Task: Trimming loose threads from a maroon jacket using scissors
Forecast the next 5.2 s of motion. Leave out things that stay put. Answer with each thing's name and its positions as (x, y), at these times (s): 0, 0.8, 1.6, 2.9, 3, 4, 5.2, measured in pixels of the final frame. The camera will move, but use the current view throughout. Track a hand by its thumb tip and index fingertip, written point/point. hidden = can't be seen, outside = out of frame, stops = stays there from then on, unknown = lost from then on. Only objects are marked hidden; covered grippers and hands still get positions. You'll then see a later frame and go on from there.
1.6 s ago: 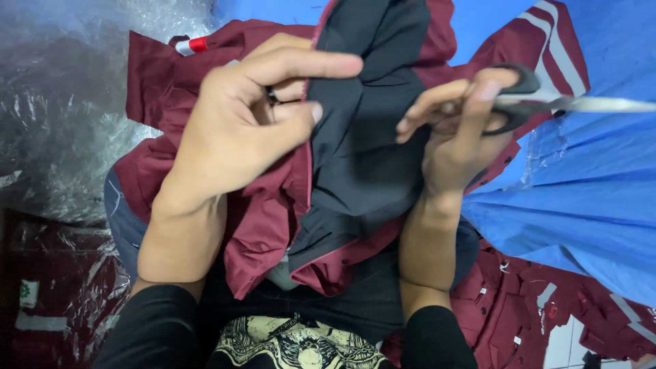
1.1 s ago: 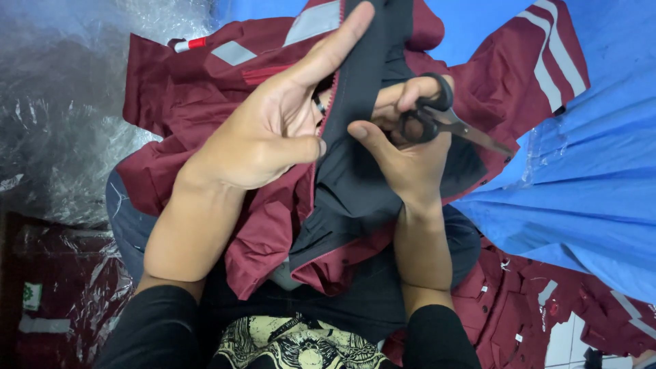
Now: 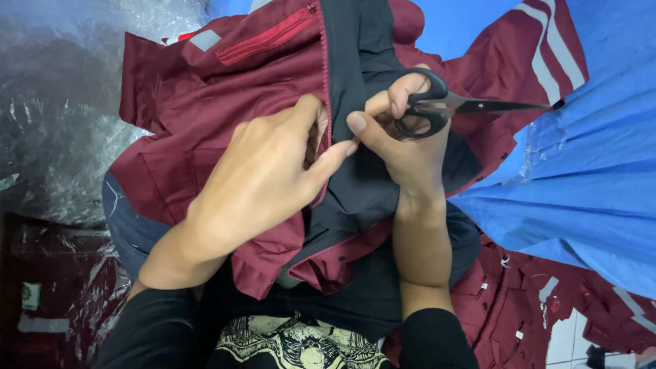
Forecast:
maroon jacket with dark lining: (338, 128) (343, 132) (336, 121) (334, 137) (331, 127) (329, 136) (330, 113)
black-handled scissors: (456, 105) (464, 97) (463, 95) (443, 110) (442, 109) (448, 107) (416, 124)
left hand: (349, 150)/(308, 145) (313, 153)/(326, 150) (307, 153)/(350, 59) (322, 151)/(345, 105) (322, 145)/(346, 101) (308, 165)/(344, 120) (336, 150)/(327, 95)
right hand: (353, 115)/(397, 111) (363, 99)/(404, 100) (361, 99)/(400, 98) (344, 118)/(388, 115) (338, 132)/(381, 121) (354, 103)/(392, 105) (334, 123)/(382, 117)

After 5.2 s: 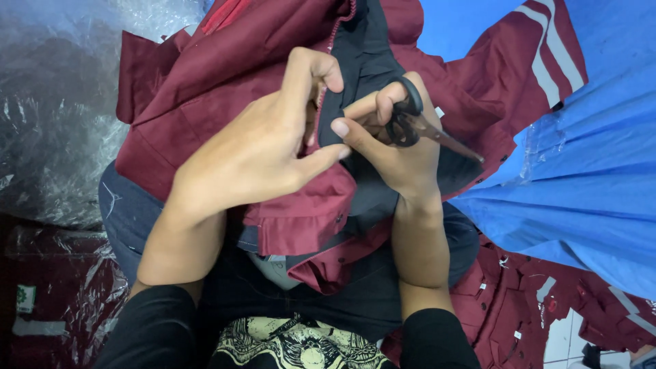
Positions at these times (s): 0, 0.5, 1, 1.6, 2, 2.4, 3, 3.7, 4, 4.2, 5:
maroon jacket with dark lining: (333, 113) (336, 140) (335, 129) (327, 125) (329, 121) (329, 133) (323, 147) stops
black-handled scissors: (420, 125) (434, 60) (418, 55) (379, 44) (381, 42) (383, 39) (380, 41) stops
left hand: (339, 151)/(331, 95) (328, 142)/(331, 136) (311, 151)/(372, 93) (329, 151)/(369, 60) (308, 159)/(333, 159) (289, 177)/(293, 167) (271, 203)/(334, 111) (307, 142)/(312, 107) (318, 124)/(307, 102) (319, 124)/(309, 100) (314, 121)/(320, 97)
right hand: (337, 123)/(386, 117) (345, 123)/(376, 96) (394, 89)/(366, 94) (338, 126)/(371, 95) (340, 118)/(376, 94) (348, 109)/(384, 87) stops

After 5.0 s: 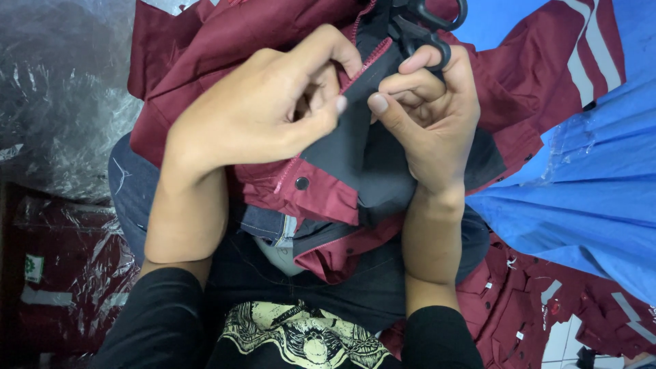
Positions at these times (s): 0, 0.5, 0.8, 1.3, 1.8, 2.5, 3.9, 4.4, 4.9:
maroon jacket with dark lining: (351, 133) (353, 127) (365, 138) (385, 122) (411, 128) (366, 116) (354, 127) (335, 118) (349, 119)
black-handled scissors: (415, 26) (417, 28) (407, 39) (603, 57) (467, 73) (441, 95) (432, 54) (430, 71) (420, 45)
left hand: (340, 104)/(349, 79) (299, 274)/(245, 222) (396, 97)/(318, 32) (255, 68)/outside (436, 158)/(432, 100) (262, 23)/(280, 23) (375, 91)/(335, 87) outside outside
right hand: (373, 94)/(415, 75) (390, 85)/(412, 72) (371, 102)/(394, 81) (509, 109)/(580, 107) (456, 139)/(473, 124) (415, 229)/(444, 148) (384, 120)/(443, 110) (383, 137)/(449, 105) (381, 103)/(431, 93)

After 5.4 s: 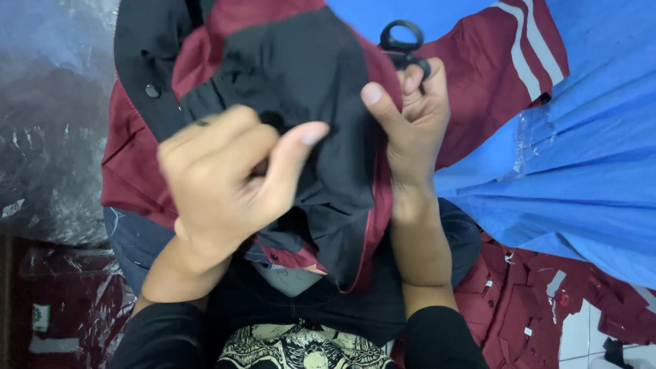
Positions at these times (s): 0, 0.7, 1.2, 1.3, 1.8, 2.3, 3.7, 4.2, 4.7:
maroon jacket with dark lining: (333, 144) (311, 144) (314, 161) (311, 130) (309, 138) (305, 137) (311, 124) (317, 140) (309, 137)
black-handled scissors: (400, 51) (359, 71) (392, 70) (394, 68) (389, 64) (385, 68) (390, 64) (382, 58) (395, 62)
left hand: (319, 119)/(267, 175) (294, 69)/(270, 110) (325, 125)/(267, 145) (343, 150)/(269, 167) (312, 85)/(261, 127) (280, 57)/(268, 93) (331, 154)/(293, 149) (307, 106)/(269, 134) (241, 48)/(232, 98)
right hand: (369, 88)/(412, 91) (331, 156)/(371, 119) (343, 126)/(402, 121) (343, 125)/(402, 120) (339, 142)/(389, 114) (340, 136)/(390, 119) (339, 131)/(396, 113) (346, 122)/(386, 102) (348, 132)/(403, 114)

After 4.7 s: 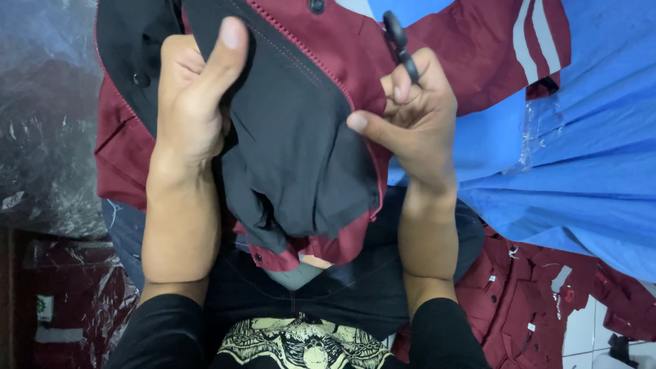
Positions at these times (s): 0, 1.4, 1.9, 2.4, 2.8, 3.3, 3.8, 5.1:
maroon jacket with dark lining: (308, 123) (327, 115) (324, 115) (318, 119) (334, 125) (318, 121) (303, 116) (305, 129)
black-handled scissors: (399, 44) (419, 41) (415, 45) (439, 36) (405, 85) (441, 59) (390, 55) (348, 81)
left hand: (236, 28)/(228, 82) (306, 107)/(243, 145) (329, 131)/(258, 136) (296, 85)/(256, 122) (328, 216)/(307, 139) (294, 119)/(248, 153) (258, 127)/(197, 149) (286, 119)/(279, 118)
right hand: (348, 119)/(406, 99) (362, 102)/(413, 90) (348, 104)/(400, 92) (384, 97)/(438, 85) (347, 169)/(410, 147) (342, 163)/(390, 81) (335, 137)/(361, 91) (311, 154)/(330, 118)

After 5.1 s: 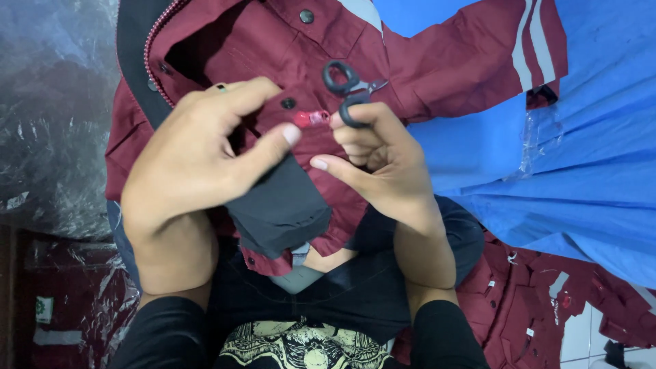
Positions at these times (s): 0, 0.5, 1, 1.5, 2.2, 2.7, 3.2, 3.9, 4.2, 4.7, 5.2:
maroon jacket with dark lining: (313, 138) (321, 150) (315, 151) (313, 156) (317, 154) (324, 154) (329, 160) (315, 137) (316, 136) (316, 129) (326, 126)
black-handled scissors: (355, 92) (412, 86) (383, 116) (364, 144) (372, 136) (376, 133) (369, 129) (481, 79) (371, 85) (372, 82) (420, 67)
left hand: (296, 129)/(288, 128) (307, 127)/(317, 131) (305, 126)/(315, 137) (310, 126)/(317, 128) (317, 130)/(264, 133) (316, 129)/(304, 124) (328, 140)/(288, 153) (308, 103)/(292, 121) (313, 97)/(293, 118) (291, 158)/(282, 94) (299, 89)/(263, 80)
right hand: (317, 162)/(336, 128) (389, 176)/(352, 125) (368, 123)/(388, 115) (376, 156)/(389, 141) (379, 148)/(396, 141) (389, 151)/(412, 128) (382, 144)/(404, 124) (467, 114)/(412, 120) (325, 168)/(361, 137) (339, 128)/(386, 120) (402, 87)/(432, 106)

